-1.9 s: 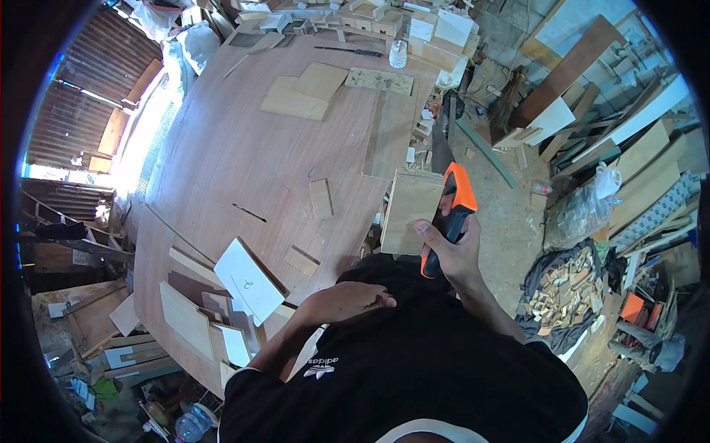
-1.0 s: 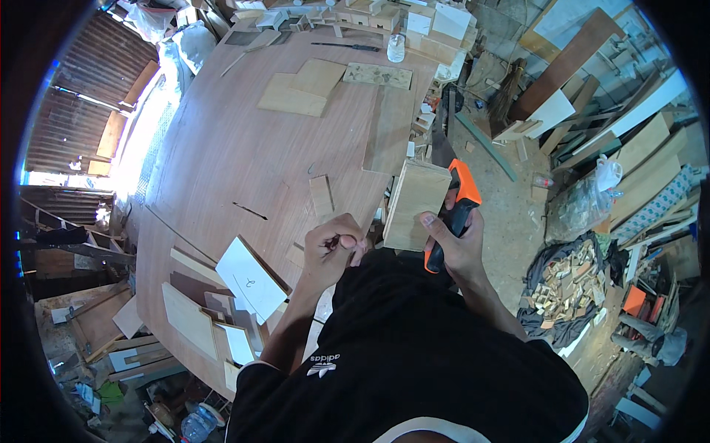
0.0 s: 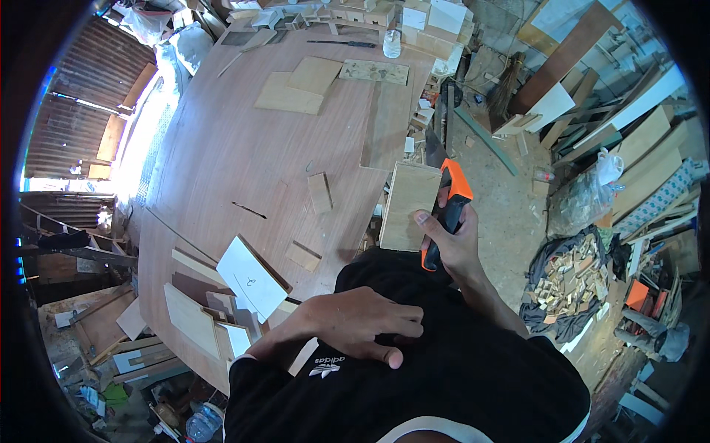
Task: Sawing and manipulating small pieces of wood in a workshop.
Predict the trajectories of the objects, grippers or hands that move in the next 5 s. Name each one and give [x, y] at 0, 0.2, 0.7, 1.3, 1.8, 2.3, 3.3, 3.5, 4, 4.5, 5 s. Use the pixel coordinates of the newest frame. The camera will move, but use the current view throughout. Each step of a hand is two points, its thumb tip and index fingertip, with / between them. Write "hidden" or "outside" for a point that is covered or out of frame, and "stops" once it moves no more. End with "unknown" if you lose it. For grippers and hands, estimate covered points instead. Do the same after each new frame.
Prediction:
hand saw with orange and black handle: [449, 169] [447, 170] [451, 171] [452, 178] [454, 174] [450, 169] [446, 159] [446, 157] [435, 164] [435, 168] [432, 176]
stack of small plywood pieces: [409, 207] [407, 208] [413, 201] [413, 197] [415, 197] [412, 200] [404, 211] [401, 215] [396, 217] [384, 218] [376, 204]
left hand: [396, 375]/[401, 337] [403, 379]/[414, 338] [351, 231]/[353, 221] [387, 236]/[387, 219] [384, 230]/[388, 220] [396, 241]/[383, 209] [349, 205]/[350, 192] [378, 206]/[366, 174] [379, 201]/[370, 184] [363, 197]/[358, 185] [350, 181]/[361, 179]
right hand: [418, 214]/[437, 204] [415, 216]/[435, 206] [420, 205]/[439, 197] [423, 200]/[438, 196] [425, 199]/[441, 193] [423, 202]/[439, 195] [410, 227]/[433, 209] [407, 231]/[430, 212] [402, 233]/[424, 213] [393, 230]/[415, 213] [405, 227]/[420, 211]

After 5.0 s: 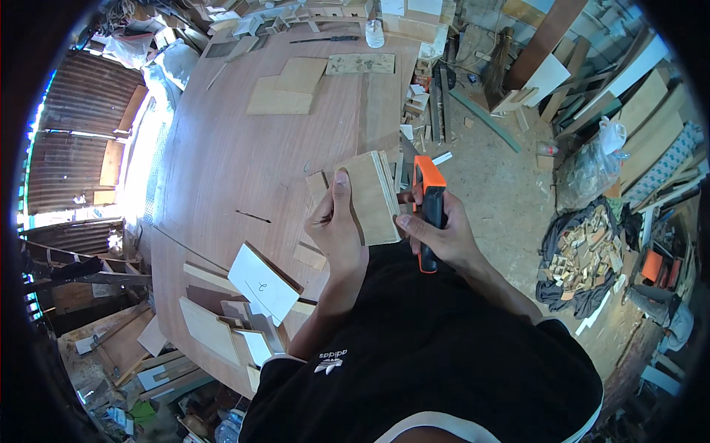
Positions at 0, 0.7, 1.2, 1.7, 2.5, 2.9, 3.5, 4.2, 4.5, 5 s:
hand saw with orange and black handle: [422, 164] [382, 146] [346, 161] [348, 160] [346, 109] stops
stack of small plywood pieces: [369, 199] [316, 203] [321, 225] [320, 221] [375, 126] [391, 119] [376, 107] [384, 135] [389, 136] [400, 128]
left hand: [339, 180]/[351, 175] [283, 197]/[293, 190] [291, 219]/[291, 216] [290, 219]/[289, 216] [368, 130]/[341, 126] [346, 121]/[364, 88] [398, 113]/[350, 89] [412, 148]/[349, 111] [415, 146]/[360, 108] [427, 143]/[376, 98]
right hand: [400, 219]/[414, 202] [383, 218]/[379, 195] [363, 214]/[354, 204] [364, 219]/[350, 208] [402, 148]/[376, 120] [417, 113]/[402, 90] [429, 138]/[402, 95] [435, 169]/[410, 126] [439, 172]/[418, 128] [451, 170]/[430, 122]

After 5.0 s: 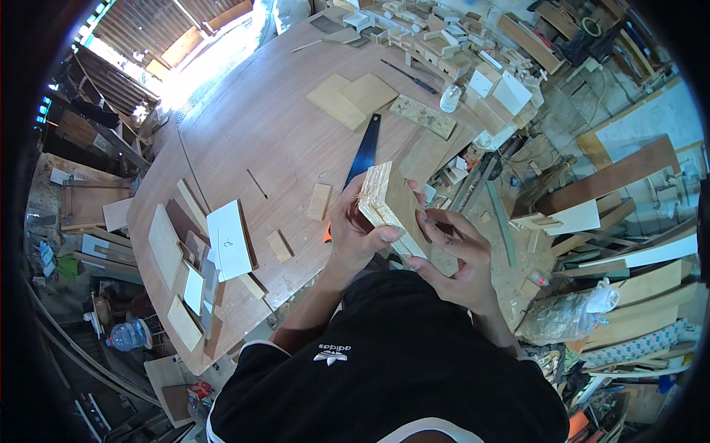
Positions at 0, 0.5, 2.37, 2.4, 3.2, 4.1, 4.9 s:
stack of small plywood pieces: [392, 207] [398, 209] [409, 197] [410, 197] [449, 215] [452, 219] [452, 231]
left hand: [397, 235]/[392, 171] [407, 229]/[401, 173] [399, 201]/[395, 174] [400, 202]/[394, 174] [415, 222]/[416, 194] [455, 372]/[452, 370] [427, 272]/[428, 239]
right hand: [412, 261]/[418, 217] [416, 261]/[424, 218] [421, 246]/[445, 212] [420, 246]/[441, 208] [436, 243]/[453, 206] [455, 229]/[458, 205] [466, 234]/[449, 213]

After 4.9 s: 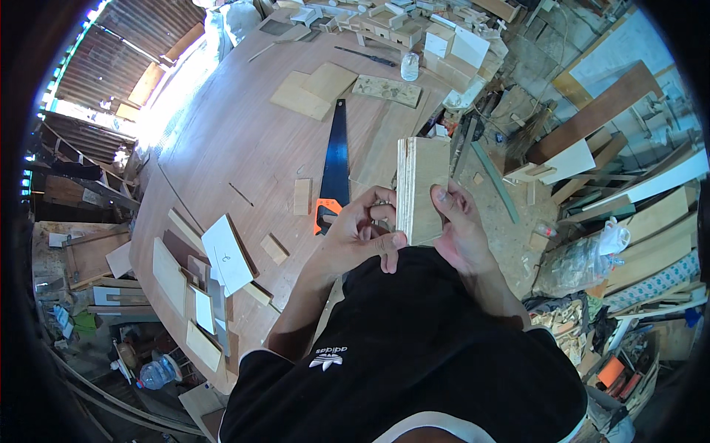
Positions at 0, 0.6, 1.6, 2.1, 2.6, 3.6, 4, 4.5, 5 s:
stack of small plywood pieces: [422, 190] [399, 201] [389, 192] [399, 208] [391, 207] [384, 208] [406, 207] [414, 213] [405, 216]
left hand: [404, 238]/[400, 204] [375, 201]/[366, 163] [365, 174]/[374, 175] [383, 183]/[382, 180] [376, 182]/[375, 178] [370, 188]/[368, 181] [396, 228]/[379, 199] [400, 235]/[395, 214] [387, 231]/[380, 211]
right hand: [436, 190]/[416, 173] [402, 221]/[409, 184] [426, 252]/[428, 158] [411, 248]/[402, 145] [398, 243]/[372, 149] [389, 246]/[376, 149] [400, 226]/[395, 175] [402, 232]/[406, 193] [395, 231]/[397, 195]

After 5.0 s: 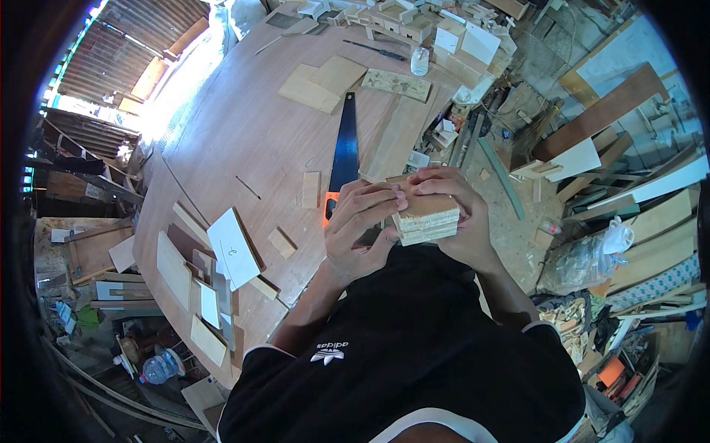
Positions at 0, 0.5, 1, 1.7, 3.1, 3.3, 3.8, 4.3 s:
hand saw with orange and black handle: [344, 166] [344, 166] [344, 166] [345, 172] [433, 199] [443, 199] [425, 161] [430, 157]
stack of small plywood pieces: [424, 210] [389, 198] [334, 226] [312, 214] [362, 201] [390, 193] [400, 154] [407, 148]
left hand: [405, 225]/[399, 205] [376, 206]/[367, 175] [323, 211]/[323, 181] [304, 196]/[313, 198] [360, 184]/[366, 183] [392, 177]/[397, 177] [408, 146]/[398, 134] [403, 126]/[403, 131]
right hand: [411, 226]/[415, 189] [381, 224]/[390, 187] [329, 234]/[340, 210] [350, 227]/[353, 220] [399, 236]/[400, 228] [414, 210]/[418, 209] [404, 163]/[407, 169] [409, 154]/[411, 164]

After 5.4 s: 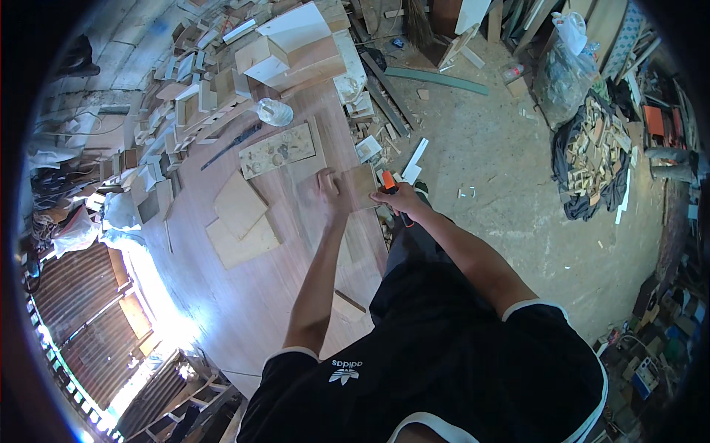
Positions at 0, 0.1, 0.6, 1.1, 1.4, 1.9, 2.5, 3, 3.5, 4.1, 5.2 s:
hand saw with orange and black handle: [386, 175] [381, 174] [381, 176] [394, 181] [399, 176] [376, 191] [369, 198] stops
left hand: [337, 180]/[334, 170] [342, 172]/[340, 162] [356, 164]/[354, 159] [356, 163]/[351, 163] [359, 161]/[355, 161] stops
right hand: [371, 195]/[381, 198] [367, 196]/[376, 199] [366, 198]/[374, 197] [388, 203]/[399, 187] [393, 216]/[400, 208] [376, 247]/[380, 239] [373, 262]/[373, 243] [370, 272]/[373, 243] [374, 273]/[377, 239] [371, 263]/[372, 238] [373, 260]/[375, 251]

